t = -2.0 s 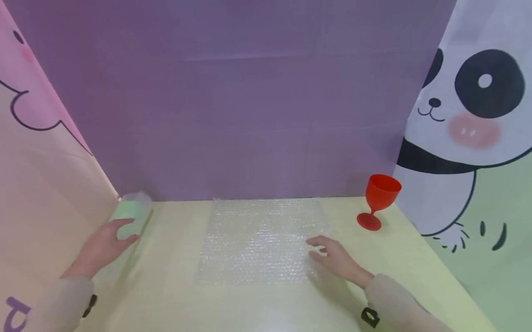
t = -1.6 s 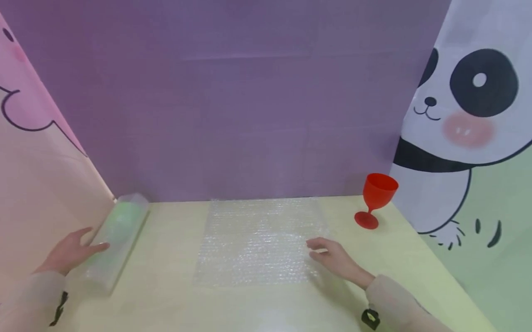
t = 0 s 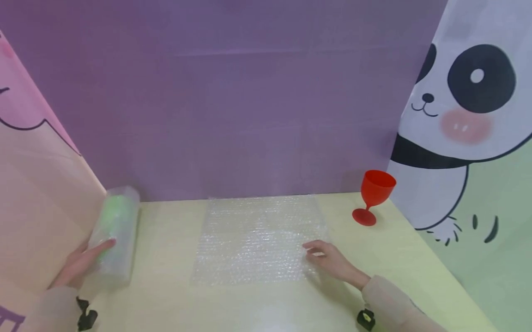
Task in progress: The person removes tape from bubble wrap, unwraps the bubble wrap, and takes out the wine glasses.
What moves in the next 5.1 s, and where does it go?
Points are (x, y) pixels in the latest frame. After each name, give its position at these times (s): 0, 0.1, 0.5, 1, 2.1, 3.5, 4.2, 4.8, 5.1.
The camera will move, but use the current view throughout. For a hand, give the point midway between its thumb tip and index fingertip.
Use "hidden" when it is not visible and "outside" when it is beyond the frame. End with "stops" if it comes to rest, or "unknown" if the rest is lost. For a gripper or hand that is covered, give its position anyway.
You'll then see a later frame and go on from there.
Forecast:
green plastic wine glass: (113, 226) (122, 224) (161, 214) (222, 232) (267, 246) stops
clear bubble wrap sheet: (116, 236) (124, 234) (161, 226) (222, 246) (269, 261) (272, 264) stops
right hand: (306, 251) (306, 251) (303, 248) (282, 252) (283, 266) (287, 267) (286, 258) (267, 244) (271, 243)

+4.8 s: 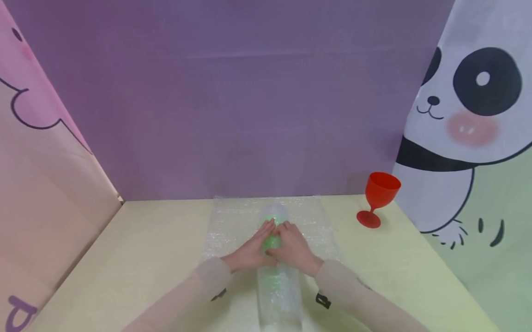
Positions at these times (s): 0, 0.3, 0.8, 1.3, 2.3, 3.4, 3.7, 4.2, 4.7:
right hand: (271, 244) (276, 242) (278, 244) (278, 245) (279, 243) (281, 240) (279, 239) (280, 241) (292, 240)

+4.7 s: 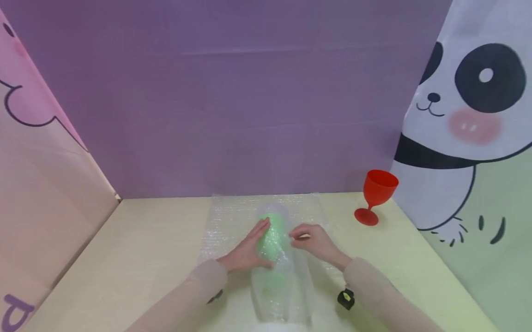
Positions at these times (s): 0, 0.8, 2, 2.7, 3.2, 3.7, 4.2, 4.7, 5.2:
clear bubble wrap sheet: (279, 262) (293, 268) (290, 268) (284, 270) (286, 269) (284, 269) (281, 269) (269, 269) (261, 269)
left hand: (274, 243) (275, 246) (272, 246) (254, 246) (274, 288) (261, 279) (240, 272) (218, 268) (195, 266)
right hand: (291, 240) (329, 251) (309, 267) stops

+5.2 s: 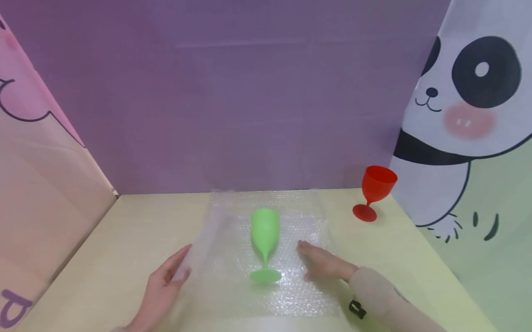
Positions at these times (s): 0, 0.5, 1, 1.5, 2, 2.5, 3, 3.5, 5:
left hand: (191, 254) (169, 254) (164, 267) (180, 266) (198, 259) (199, 259) (208, 262) (211, 262) unknown

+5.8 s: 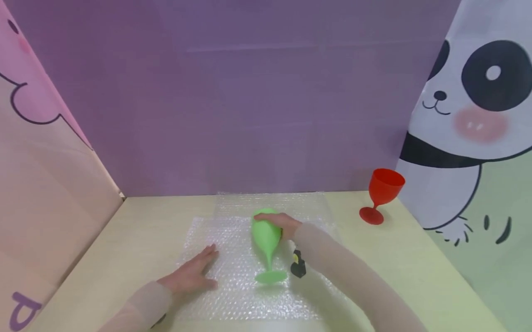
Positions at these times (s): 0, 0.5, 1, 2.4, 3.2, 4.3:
green plastic wine glass: (268, 241) (273, 224) (295, 214) (370, 211) (392, 214) hidden
right hand: (262, 220) (268, 202) (290, 192) (372, 190) (398, 196) unknown

